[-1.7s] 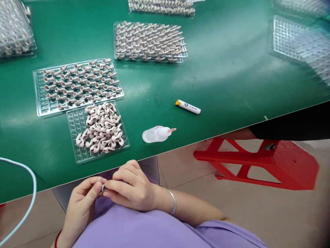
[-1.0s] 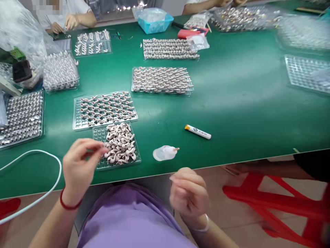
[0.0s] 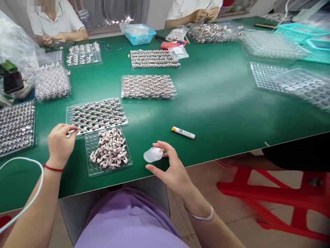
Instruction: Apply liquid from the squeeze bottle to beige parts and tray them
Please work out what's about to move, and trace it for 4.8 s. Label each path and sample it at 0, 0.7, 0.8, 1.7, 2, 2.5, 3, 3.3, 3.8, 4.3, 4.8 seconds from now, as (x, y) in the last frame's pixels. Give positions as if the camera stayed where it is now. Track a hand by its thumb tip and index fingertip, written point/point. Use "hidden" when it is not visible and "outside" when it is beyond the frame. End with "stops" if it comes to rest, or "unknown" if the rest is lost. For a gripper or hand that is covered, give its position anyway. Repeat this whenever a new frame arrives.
translucent squeeze bottle: (154, 154) (154, 153) (148, 158) (129, 166) (124, 172) (123, 177) (125, 178) (124, 175) (123, 184) stops
beige earbud shell: (73, 132) (80, 131) stops
beige earbud shell: hidden (101, 139) (95, 148) (96, 162) (105, 184) (112, 192) (113, 192) (110, 194) (100, 185) stops
left hand: (79, 130)/(81, 130) (99, 142)/(99, 143) (96, 149)/(97, 147) (92, 172)/(96, 165) (103, 189)/(108, 184) (113, 194)/(116, 204) (113, 194)/(118, 200) (111, 196)/(115, 197) (97, 190)/(99, 181) stops
right hand: (148, 163)/(157, 143) (147, 161)/(147, 147) (143, 167)/(141, 150) (127, 179)/(127, 160) (116, 188)/(118, 164) (114, 197)/(118, 174) (115, 198)/(120, 176) (118, 198)/(121, 172) (124, 198)/(122, 180) stops

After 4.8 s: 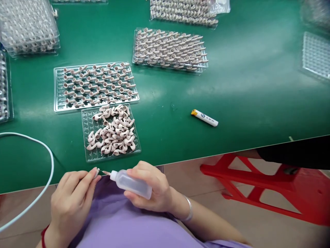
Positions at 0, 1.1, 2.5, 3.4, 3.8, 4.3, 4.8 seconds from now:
translucent squeeze bottle: (132, 184) (116, 196) (133, 193) (139, 202) (141, 204) (143, 209) (145, 210)
beige earbud shell: (97, 172) (107, 182) (115, 197) (117, 203) (117, 204) (118, 207) (119, 209)
left hand: (94, 178)/(98, 169) (109, 182)/(113, 181) (109, 198)/(115, 197) (109, 205)/(119, 201) (109, 206)/(118, 202) (110, 208)/(119, 207) (110, 211)/(120, 208)
right hand: (127, 193)/(125, 173) (119, 185)/(113, 185) (122, 207)/(122, 185) (122, 215)/(127, 189) (121, 216)/(128, 190) (121, 225)/(129, 195) (123, 226)/(131, 193)

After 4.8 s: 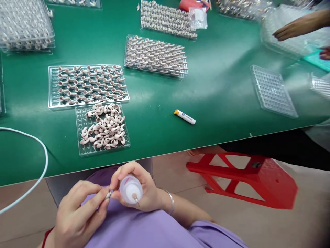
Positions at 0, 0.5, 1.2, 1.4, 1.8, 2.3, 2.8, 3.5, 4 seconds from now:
translucent squeeze bottle: (131, 190) (126, 178) (126, 179) (128, 172) (148, 149) (156, 133) stops
beige earbud shell: (109, 194) (113, 201) (111, 200) (109, 189) (100, 171) (45, 106) (59, 116) (78, 144) (105, 179)
left hand: (101, 198)/(111, 194) (104, 201)/(116, 201) (103, 201)/(118, 197) (104, 190)/(116, 185) (101, 167)/(105, 165) (54, 107)/(48, 102) (63, 114)/(63, 112) (80, 144)/(81, 137) (105, 176)/(108, 175)
right hand: (113, 207)/(121, 180) (123, 221)/(115, 177) (118, 216)/(114, 179) (113, 197)/(115, 172) (130, 160)/(130, 150) (138, 136)/(141, 132) (137, 137)/(140, 133) (136, 134)/(141, 126) (131, 168)/(133, 166)

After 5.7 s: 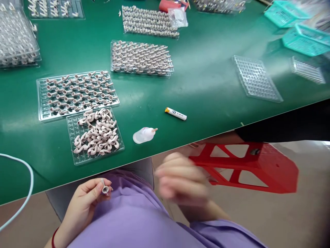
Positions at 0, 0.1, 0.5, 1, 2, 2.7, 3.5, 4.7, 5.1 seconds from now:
beige earbud shell: (105, 188) (104, 191) (87, 183) (85, 187) (89, 197) (82, 185) (82, 176) (76, 126) (71, 131)
left hand: (106, 183)/(108, 183) (105, 185)/(108, 186) (89, 175)/(94, 172) (91, 174)/(95, 174) (94, 184)/(97, 184) (91, 183)/(91, 180) (89, 171)/(86, 169) (81, 125)/(83, 123) (69, 130)/(71, 130)
right hand: (131, 179)/(129, 167) (137, 161)/(134, 150) (119, 107)/(116, 102) (116, 106)/(117, 108) (147, 151)/(153, 126) (135, 143)/(135, 132) stops

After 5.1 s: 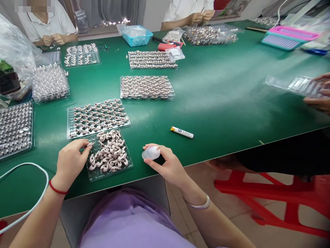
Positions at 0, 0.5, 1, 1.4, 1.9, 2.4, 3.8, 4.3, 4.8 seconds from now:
translucent squeeze bottle: (151, 153) (138, 165) (132, 180) (136, 184) (136, 184) (128, 184) (126, 191) (131, 190) (119, 206)
beige earbud shell: (90, 144) (98, 166) (116, 192) (117, 195) (116, 196) (99, 188) (100, 187) (100, 187) (109, 196)
left hand: (89, 146)/(90, 145) (101, 168)/(100, 165) (116, 194)/(120, 194) (119, 199)/(122, 201) (119, 198)/(122, 203) (95, 195)/(98, 184) (97, 195)/(100, 183) (96, 196)/(99, 185) (113, 197)/(115, 199)
right hand: (145, 158)/(145, 149) (130, 175)/(129, 158) (118, 200)/(120, 179) (119, 202)/(125, 182) (118, 201)/(124, 182) (127, 198)/(128, 176) (125, 202)/(121, 183) (129, 201)/(126, 180) (120, 197)/(115, 195)

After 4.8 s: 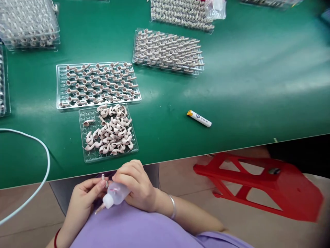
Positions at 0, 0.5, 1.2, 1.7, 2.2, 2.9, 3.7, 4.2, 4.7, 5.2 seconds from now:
translucent squeeze bottle: (116, 194) (115, 191) (114, 189) (125, 189) (125, 188) (144, 169) (145, 167) (138, 168) (130, 178) (132, 173)
beige earbud shell: (89, 123) (89, 123) (89, 123) (89, 123) (89, 123) (89, 123) (86, 120) (94, 159) (108, 183) (108, 180)
beige earbud shell: (104, 180) (105, 176) (105, 175) (104, 182) (105, 182) (56, 95) (59, 94) stops
left hand: (108, 181)/(110, 181) (108, 178)/(109, 180) (108, 176)/(108, 178) (108, 185)/(107, 182) (107, 185)/(107, 182) (54, 96)/(60, 95) (86, 122)/(88, 123) (97, 167)/(97, 160) (110, 186)/(112, 199) (107, 186)/(111, 192)
right hand: (117, 182)/(112, 180) (115, 179)/(113, 180) (116, 177)/(113, 178) (117, 183)/(121, 177) (117, 182)/(122, 177) (130, 167)/(142, 161) (130, 165)/(142, 159) (123, 171)/(133, 160) (113, 192)/(120, 171) (118, 194)/(125, 165)

